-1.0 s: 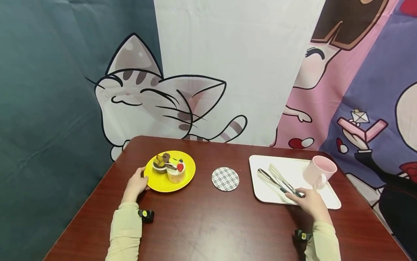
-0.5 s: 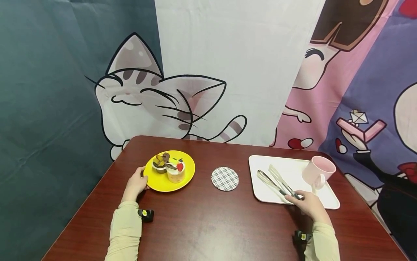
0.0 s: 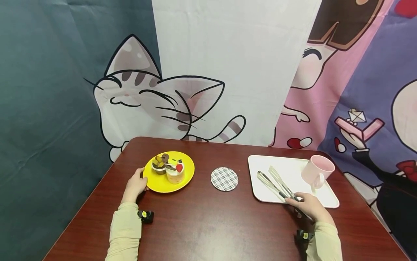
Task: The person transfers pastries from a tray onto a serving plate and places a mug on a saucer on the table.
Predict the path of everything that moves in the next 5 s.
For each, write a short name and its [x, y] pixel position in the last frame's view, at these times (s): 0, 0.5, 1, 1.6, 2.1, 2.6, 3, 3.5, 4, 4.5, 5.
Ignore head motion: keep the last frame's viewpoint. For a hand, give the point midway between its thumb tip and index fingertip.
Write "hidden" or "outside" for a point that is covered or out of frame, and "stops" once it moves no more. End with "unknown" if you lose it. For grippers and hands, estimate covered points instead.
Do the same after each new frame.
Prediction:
metal tongs: [287, 191] [288, 193] [291, 198] stops
pink mug: [317, 170] [317, 170] [317, 170] [317, 170] [318, 170] [319, 172] [320, 173] [316, 162] [296, 159] [279, 161] [263, 162]
right hand: [288, 202] [292, 203] [302, 195] [330, 181] [318, 181] unknown

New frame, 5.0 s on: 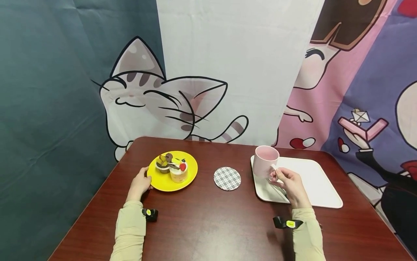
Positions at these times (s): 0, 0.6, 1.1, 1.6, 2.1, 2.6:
pink mug: [266, 162] [252, 161] [236, 163] [230, 166] stops
right hand: [275, 173] [262, 175] [248, 176] [242, 178] stops

